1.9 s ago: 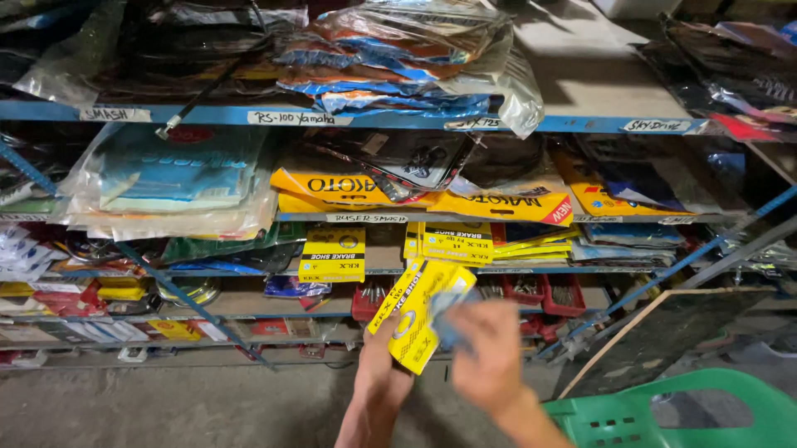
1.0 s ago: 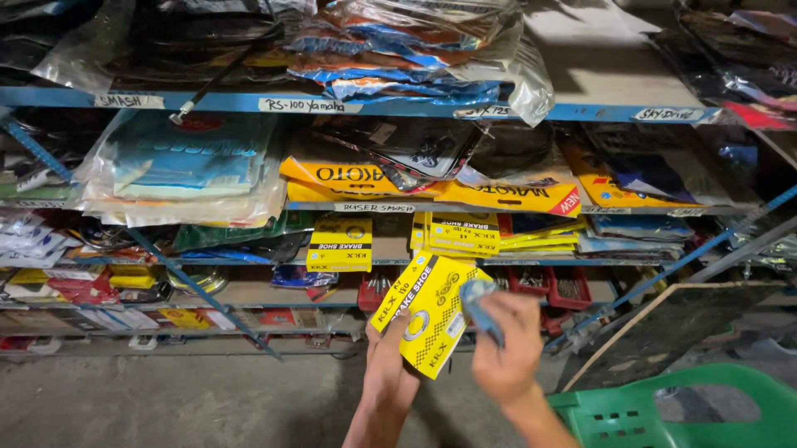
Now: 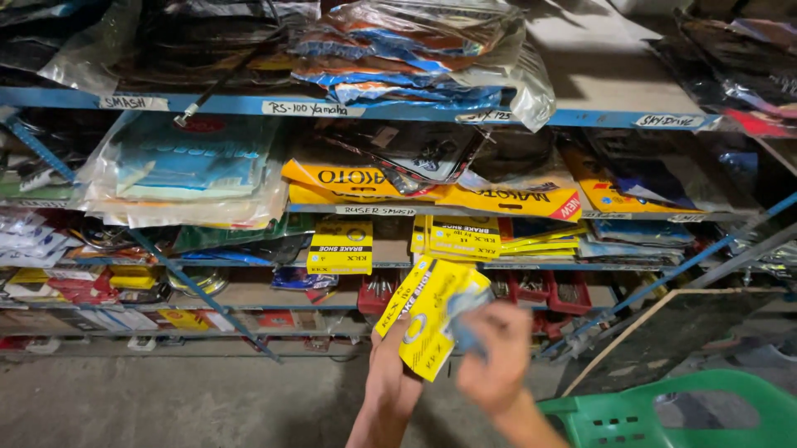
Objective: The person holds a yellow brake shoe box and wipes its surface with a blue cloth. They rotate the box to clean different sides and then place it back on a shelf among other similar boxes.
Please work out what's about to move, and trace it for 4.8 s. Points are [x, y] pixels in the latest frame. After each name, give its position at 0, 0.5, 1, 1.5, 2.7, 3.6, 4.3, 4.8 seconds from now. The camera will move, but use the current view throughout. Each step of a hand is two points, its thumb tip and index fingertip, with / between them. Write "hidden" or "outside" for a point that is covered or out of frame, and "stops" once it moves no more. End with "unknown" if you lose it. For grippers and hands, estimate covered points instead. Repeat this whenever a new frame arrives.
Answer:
yellow brake shoe box: [428, 316] [425, 314] [419, 312] [410, 299] [414, 313] [437, 327] [410, 315] [415, 320]
blue cloth: [466, 322] [464, 315] [495, 299] [465, 312] [430, 311] [416, 306] [435, 305] [458, 294]
left hand: [401, 322]/[401, 315] [398, 321]/[397, 318] [400, 319]/[384, 303] [364, 313]/[400, 288] [385, 323]/[414, 304] [374, 318]/[417, 296] [379, 323]/[405, 306] [382, 323]/[417, 309]
right hand: [468, 347]/[461, 318] [471, 333]/[463, 310] [493, 312]/[494, 290] [465, 333]/[457, 304] [452, 334]/[428, 300] [425, 327]/[411, 294] [449, 329]/[437, 291] [470, 317]/[459, 279]

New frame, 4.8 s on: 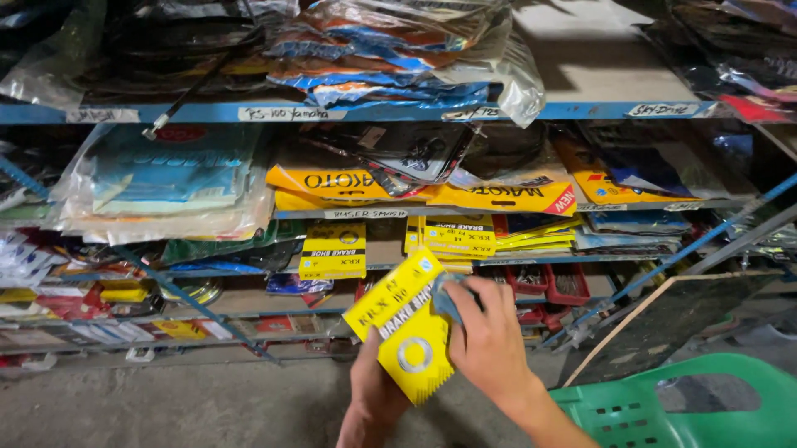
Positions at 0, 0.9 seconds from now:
blue cloth: [447, 297] [419, 303]
right hand: [461, 320]/[447, 282] [438, 329]/[420, 291]

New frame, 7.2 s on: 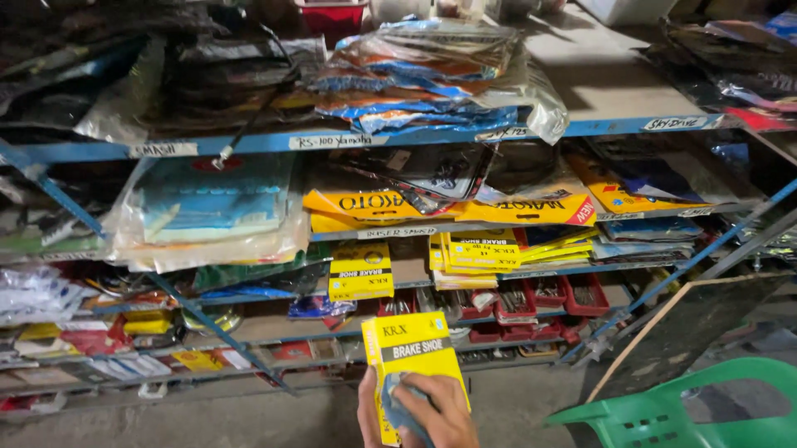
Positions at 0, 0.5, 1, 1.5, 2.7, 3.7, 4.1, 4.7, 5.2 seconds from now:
yellow brake shoe box: [415, 371] [399, 312] [464, 343] [483, 366] [491, 369] [497, 368] [487, 362] [494, 370] [488, 357]
blue cloth: [401, 403] [453, 329] [505, 362] [534, 385] [543, 423] [560, 424] [560, 394] [540, 436] [537, 426]
left hand: [400, 431]/[372, 369] [359, 319]/[388, 286] [425, 349]/[450, 316] [437, 366]/[471, 335] [473, 413]/[483, 366] [476, 409]/[485, 370] [473, 406]/[479, 357] [466, 408]/[484, 369] [460, 400]/[473, 351]
right hand: [393, 430]/[392, 396] [451, 349]/[443, 320] [503, 382]/[495, 350] [532, 410]/[526, 373] [562, 439]/[544, 403] [553, 440]/[555, 409] [548, 409]/[551, 375] outside/[537, 417] [540, 444]/[536, 404]

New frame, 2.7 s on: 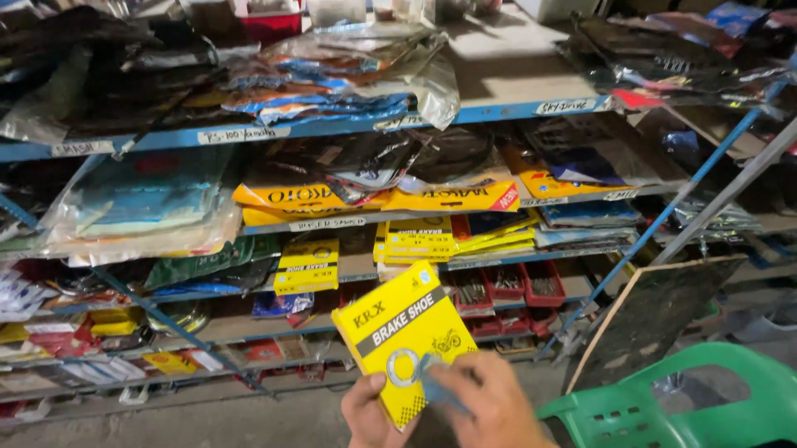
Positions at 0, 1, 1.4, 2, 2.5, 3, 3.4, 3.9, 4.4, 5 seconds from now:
yellow brake shoe box: [403, 341] [418, 343] [404, 336] [409, 343] [399, 329] [420, 341] [416, 347] [403, 348] [397, 354] [390, 346]
blue cloth: [438, 383] [455, 385] [448, 355] [426, 392] [416, 380] [430, 396] [452, 375] [436, 378] [428, 385] [422, 377]
left hand: [383, 380]/[397, 339] [396, 380]/[407, 345] [387, 375]/[400, 332] [381, 377]/[402, 343] [369, 368]/[387, 325] [392, 380]/[407, 346] [393, 385]/[408, 353] [376, 387]/[390, 356] [371, 392]/[383, 361] [365, 382]/[377, 347]
right hand: [457, 398]/[438, 365] [449, 399]/[450, 371] [439, 369]/[441, 338] [429, 408]/[421, 375] [422, 398]/[413, 360] [430, 414]/[429, 385] [447, 392]/[447, 362] [428, 393]/[433, 366] [423, 400]/[423, 370] [412, 393]/[416, 365]

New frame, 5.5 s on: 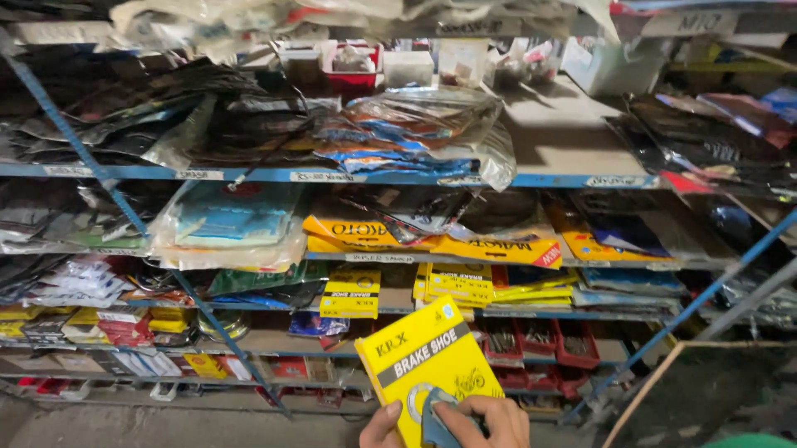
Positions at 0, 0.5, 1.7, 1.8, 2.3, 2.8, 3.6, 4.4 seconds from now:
yellow brake shoe box: [428, 373] [426, 350] [416, 355] [423, 356] [428, 383] [444, 381] [449, 396] [475, 401]
blue cloth: [438, 419] [449, 411] [445, 402] [427, 416] [462, 372] [436, 405] [467, 382] [471, 393]
left hand: [392, 402]/[408, 372] [400, 390]/[413, 351] [386, 386]/[408, 356] [377, 382]/[406, 356] [404, 410]/[433, 379] [412, 397]/[442, 375] [406, 392]/[444, 373] [432, 402]/[463, 388]
right hand: [444, 415]/[452, 409] [458, 430]/[447, 390] [447, 423]/[439, 389] [426, 430]/[420, 402] [459, 385]/[454, 354] [435, 419]/[430, 387] [467, 404]/[464, 369] [467, 414]/[466, 374]

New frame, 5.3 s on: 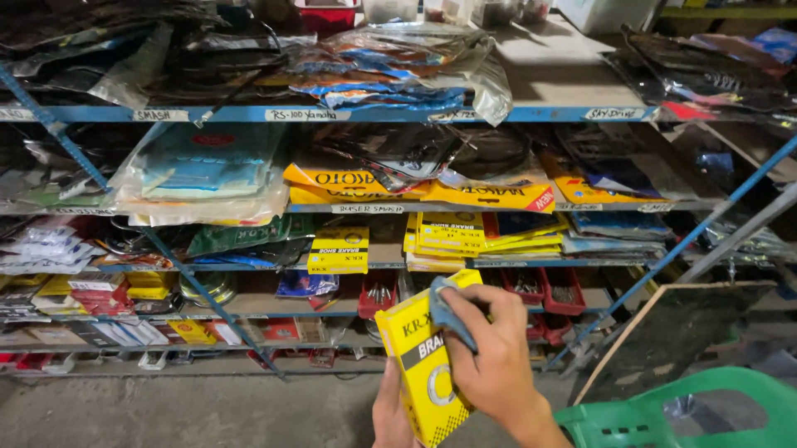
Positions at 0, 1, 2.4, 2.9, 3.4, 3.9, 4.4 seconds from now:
yellow brake shoe box: [432, 356] [431, 352] [440, 370] [436, 341] [425, 332] [424, 334] [404, 324]
blue cloth: [450, 311] [437, 318] [452, 303] [480, 270] [466, 314] [459, 310] [465, 328]
left hand: [392, 360]/[428, 330] [384, 355]/[425, 330] [438, 416]/[450, 370] [395, 352]/[400, 330] [393, 336]/[402, 310] [392, 337]/[407, 322] [379, 326]/[399, 311]
right hand: [447, 339]/[441, 299] [441, 342]/[435, 302] [446, 307]/[441, 298] [482, 273]/[462, 262] [472, 328]/[447, 316] [458, 317]/[442, 310] [462, 325]/[447, 308]

